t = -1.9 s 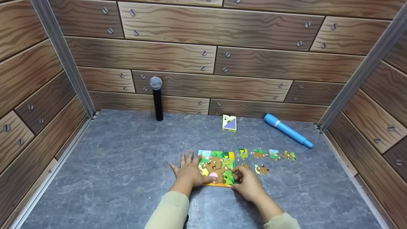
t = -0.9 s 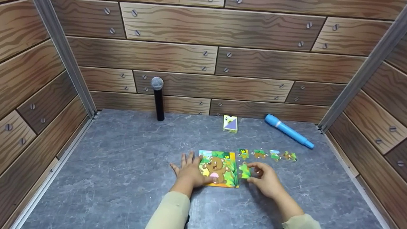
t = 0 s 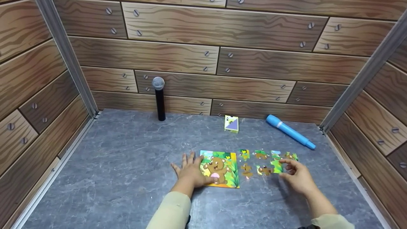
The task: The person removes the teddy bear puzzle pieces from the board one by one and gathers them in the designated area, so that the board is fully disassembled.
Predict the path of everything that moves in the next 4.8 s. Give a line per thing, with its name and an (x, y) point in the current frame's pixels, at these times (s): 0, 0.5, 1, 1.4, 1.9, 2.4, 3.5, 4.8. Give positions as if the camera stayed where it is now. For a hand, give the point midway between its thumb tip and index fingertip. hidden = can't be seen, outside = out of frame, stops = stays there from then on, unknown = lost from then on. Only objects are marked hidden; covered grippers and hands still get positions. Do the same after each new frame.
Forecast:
right hand: (284, 170) (291, 171) (291, 173) (289, 173) (289, 173) (290, 173) (267, 166) (228, 179)

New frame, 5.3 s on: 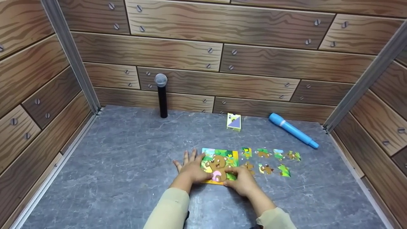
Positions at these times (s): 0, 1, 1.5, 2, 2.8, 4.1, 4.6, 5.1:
pink and brown bear body puzzle piece: (220, 176) (220, 176) (220, 175) (220, 175) (220, 175) (250, 171) (271, 169) (289, 167)
right hand: (229, 178) (229, 178) (229, 177) (229, 177) (229, 178) (259, 173) (278, 171) (295, 169)

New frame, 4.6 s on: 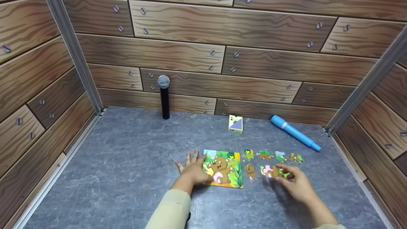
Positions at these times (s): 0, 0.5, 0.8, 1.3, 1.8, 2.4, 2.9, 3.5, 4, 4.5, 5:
pink and brown bear body puzzle piece: (272, 171) (291, 169) (301, 168) (306, 174) stops
right hand: (279, 173) (297, 171) (307, 171) (313, 176) (312, 177) (312, 177) (312, 177) (308, 173) (275, 163) (235, 171) (222, 176)

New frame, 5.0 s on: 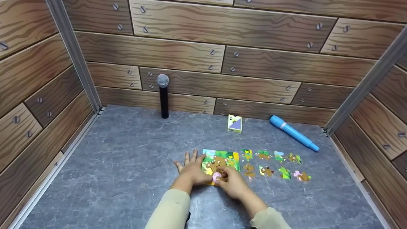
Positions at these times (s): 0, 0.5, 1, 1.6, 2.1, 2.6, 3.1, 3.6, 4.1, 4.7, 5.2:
yellow star puzzle piece: (209, 172) (209, 172) (209, 172) (210, 173) (210, 171) (211, 171) (212, 171) (222, 169) (239, 170) (250, 182) (252, 186)
right hand: (221, 176) (218, 178) (219, 178) (220, 178) (219, 178) (219, 178) (221, 177) (232, 172) (247, 174) (258, 185) (260, 189)

